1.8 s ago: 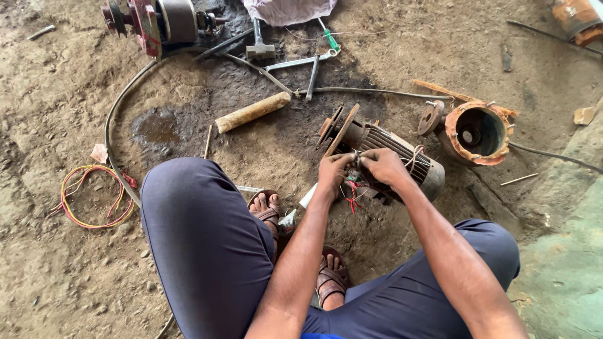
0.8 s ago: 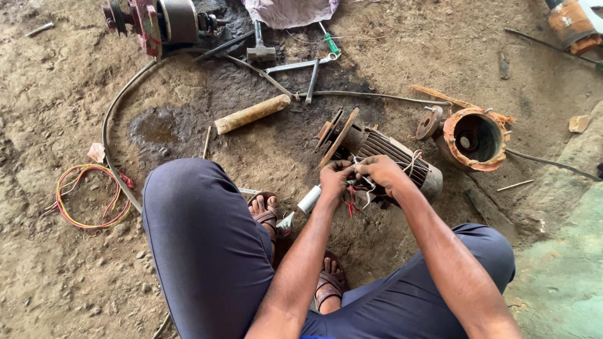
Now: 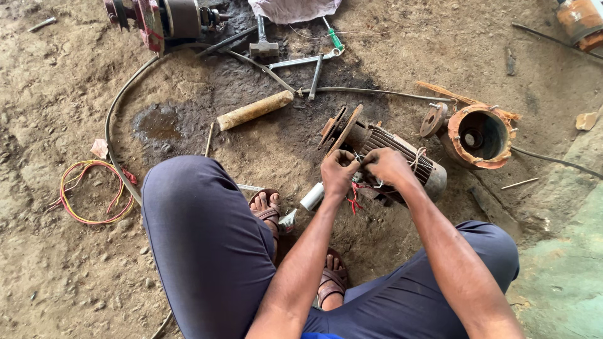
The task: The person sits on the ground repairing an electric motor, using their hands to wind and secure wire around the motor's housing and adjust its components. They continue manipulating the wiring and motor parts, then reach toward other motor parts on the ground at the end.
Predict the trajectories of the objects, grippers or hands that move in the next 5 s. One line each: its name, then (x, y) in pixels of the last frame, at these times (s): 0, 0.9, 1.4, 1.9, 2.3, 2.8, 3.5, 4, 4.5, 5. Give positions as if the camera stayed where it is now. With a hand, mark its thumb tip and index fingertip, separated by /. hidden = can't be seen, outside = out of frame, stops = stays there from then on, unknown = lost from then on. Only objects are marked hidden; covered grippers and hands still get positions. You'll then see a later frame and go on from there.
thin white wire: (359, 160) (357, 167) (357, 171) (353, 171) (355, 166) (363, 165) (356, 149) (360, 152) (362, 162) (360, 160)
left hand: (355, 162)/(351, 160) (351, 160)/(350, 163) (354, 162)/(350, 158) (348, 157)/(348, 162) (355, 159)/(357, 164) (359, 153)/(359, 155) (352, 142)/(354, 144) (358, 155)/(359, 154) (369, 175)/(367, 171) (375, 175)/(370, 174)
right hand: (367, 168)/(364, 164) (354, 172)/(353, 169) (353, 171)/(351, 168) (352, 175)/(350, 174) (355, 178)/(356, 176) (369, 169)/(359, 147) (363, 148)/(363, 143) (361, 144)/(362, 142) (359, 153)/(362, 152) (361, 159)/(359, 151)

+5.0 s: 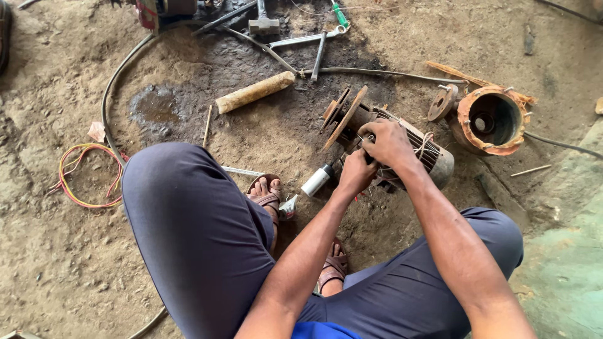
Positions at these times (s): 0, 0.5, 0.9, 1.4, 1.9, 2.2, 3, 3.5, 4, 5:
left hand: (379, 159)/(374, 159) (370, 151)/(367, 147) (350, 158)/(352, 152) (364, 147)/(359, 142) (369, 152)/(364, 147) (370, 151)/(365, 145) (350, 132)/(348, 138) (368, 148)/(368, 148) (368, 137)/(370, 133) (363, 136)/(368, 140)
right hand: (365, 142)/(362, 134) (358, 133)/(364, 128) (361, 129)/(369, 129) (372, 144)/(371, 130) (369, 140)/(364, 132) (367, 136)/(364, 130) (371, 138)/(373, 135) (365, 140)/(366, 130) (367, 133)/(369, 129) (358, 122)/(366, 124)

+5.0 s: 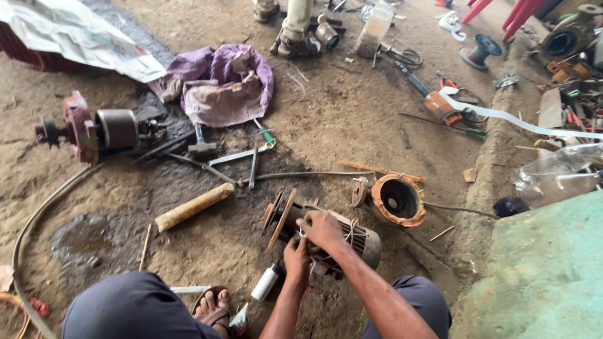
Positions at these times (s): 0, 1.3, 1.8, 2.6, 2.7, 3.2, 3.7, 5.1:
left hand: (304, 233)/(309, 235) (302, 236)/(300, 230) (299, 237)/(297, 237) (297, 236)/(295, 234) (296, 237)/(295, 235) (298, 235)/(297, 233) (300, 237)/(299, 233) (306, 241)/(305, 241)
right hand: (296, 223)/(303, 223) (311, 229)/(309, 227) (311, 241)/(312, 235) (308, 239)/(305, 231) (307, 239)/(303, 231) (306, 233)/(306, 228) (309, 232)/(312, 230) (314, 240)/(316, 235)

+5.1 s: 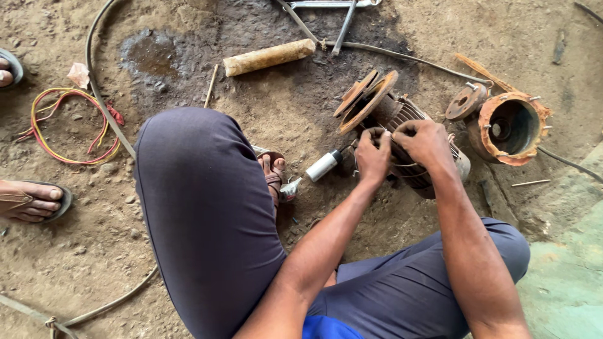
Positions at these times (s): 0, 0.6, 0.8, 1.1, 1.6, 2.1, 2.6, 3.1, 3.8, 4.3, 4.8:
thin white wire: (388, 135) (388, 133) (386, 132) (386, 132) (388, 133) (395, 134) (385, 131) (389, 126) (390, 134) (384, 130) (397, 126)
left hand: (384, 133)/(381, 133) (387, 134)/(388, 134) (387, 134)/(386, 134) (385, 134)/(385, 132) (386, 132)/(382, 131) (385, 133)/(380, 128) (385, 133)/(382, 132) (387, 125)/(386, 127) (385, 132)/(387, 135) (382, 129)/(382, 132) (389, 123)/(392, 125)
right hand: (395, 135)/(398, 131) (394, 132)/(397, 131) (393, 130)/(396, 129) (392, 131)/(393, 129) (394, 127)/(393, 129) (388, 108)/(384, 114) (386, 132)/(393, 130) (394, 127)/(395, 127) (388, 120)/(387, 113) (389, 122)/(395, 119) (396, 110)/(403, 105)

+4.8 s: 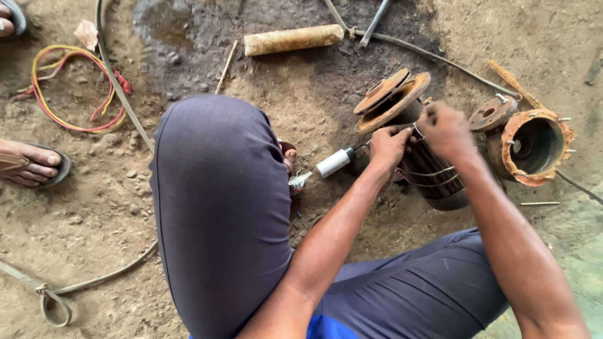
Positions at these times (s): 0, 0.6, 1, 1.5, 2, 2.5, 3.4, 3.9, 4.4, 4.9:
thin white wire: (417, 132) (420, 144) (411, 133) (421, 138) (425, 145) (421, 133) (418, 129) (420, 130) (415, 124) (420, 134)

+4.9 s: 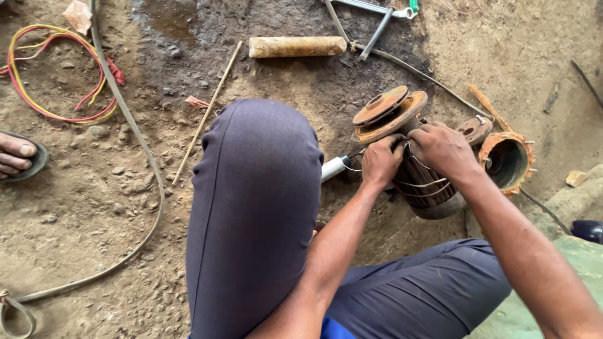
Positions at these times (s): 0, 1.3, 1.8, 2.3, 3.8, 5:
thin white wire: (410, 149) (409, 146) (408, 146) (403, 158) (409, 165) (407, 162)

